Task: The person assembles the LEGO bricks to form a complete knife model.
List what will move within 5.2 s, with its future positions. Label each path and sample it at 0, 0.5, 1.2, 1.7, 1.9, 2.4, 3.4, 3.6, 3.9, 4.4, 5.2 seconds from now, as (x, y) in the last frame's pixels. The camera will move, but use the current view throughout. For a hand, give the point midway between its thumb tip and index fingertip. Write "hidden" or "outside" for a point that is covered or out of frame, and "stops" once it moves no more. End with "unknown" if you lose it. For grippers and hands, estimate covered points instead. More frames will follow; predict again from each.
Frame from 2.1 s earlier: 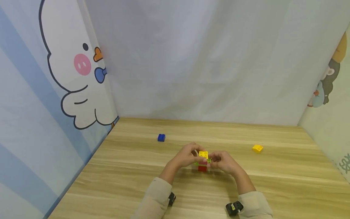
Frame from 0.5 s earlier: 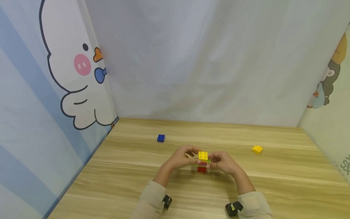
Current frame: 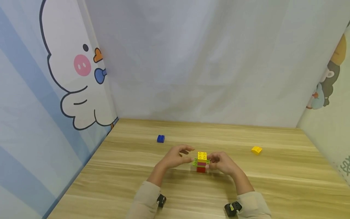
blue square LEGO brick: (161, 139) (161, 139) (161, 139) (161, 139) (161, 139) (161, 138) (161, 138) (161, 138) (161, 138) (161, 138) (168, 140)
left hand: (191, 151) (185, 149) (175, 145) (169, 141) (167, 139) (161, 136) (161, 137) (160, 137) (160, 137) (161, 139) (167, 139)

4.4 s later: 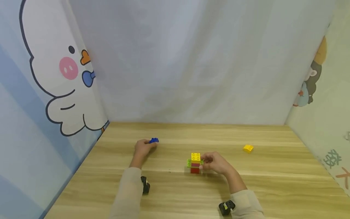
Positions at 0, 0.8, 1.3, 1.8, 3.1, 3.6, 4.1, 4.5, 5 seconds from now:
blue square LEGO brick: (154, 141) (161, 142) (166, 143) (171, 145) (185, 150) (191, 150) (193, 151) stops
left hand: (154, 141) (160, 141) (165, 141) (169, 142) (183, 147) (188, 146) (191, 148) (192, 149) (191, 152)

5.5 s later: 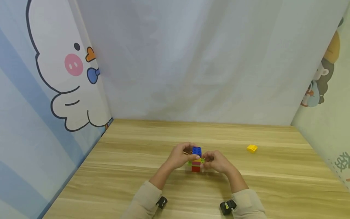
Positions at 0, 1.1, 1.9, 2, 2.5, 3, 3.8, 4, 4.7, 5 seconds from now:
left hand: (195, 150) (195, 150) (195, 151) (195, 151) (195, 151) (195, 151) (192, 154) (191, 154) (189, 158) (189, 158)

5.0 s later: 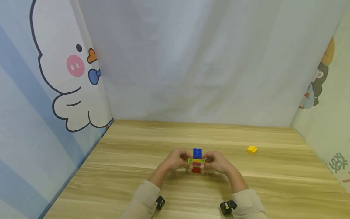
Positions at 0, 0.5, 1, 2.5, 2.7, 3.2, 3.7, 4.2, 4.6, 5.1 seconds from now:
right hand: (198, 160) (202, 156) (214, 153) (247, 145) (248, 145) (249, 148) stops

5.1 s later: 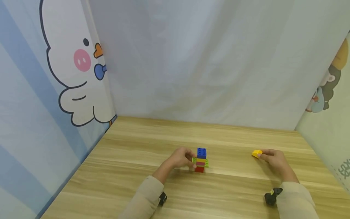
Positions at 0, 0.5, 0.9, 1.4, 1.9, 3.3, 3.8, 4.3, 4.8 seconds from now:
yellow pointed LEGO brick: (257, 153) (259, 150) (254, 149) (246, 149) (237, 149) (220, 147) (213, 148) (205, 148) (203, 149)
right hand: (253, 151) (253, 146) (249, 146) (242, 146) (233, 147) (217, 144) (210, 146) (203, 145) (201, 146)

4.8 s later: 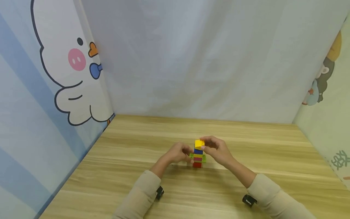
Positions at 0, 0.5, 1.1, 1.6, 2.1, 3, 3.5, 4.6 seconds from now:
blue square LEGO brick: (199, 151) (199, 151) (199, 151) (199, 151) (199, 151) (199, 151) (199, 146) (198, 138)
yellow pointed LEGO brick: (200, 144) (199, 145) (199, 145) (199, 145) (199, 146) (199, 146) (199, 140) (199, 133)
multicolored LEGO knife handle assembly: (197, 159) (198, 160) (197, 159) (198, 159) (197, 159) (198, 160) (198, 155) (199, 151)

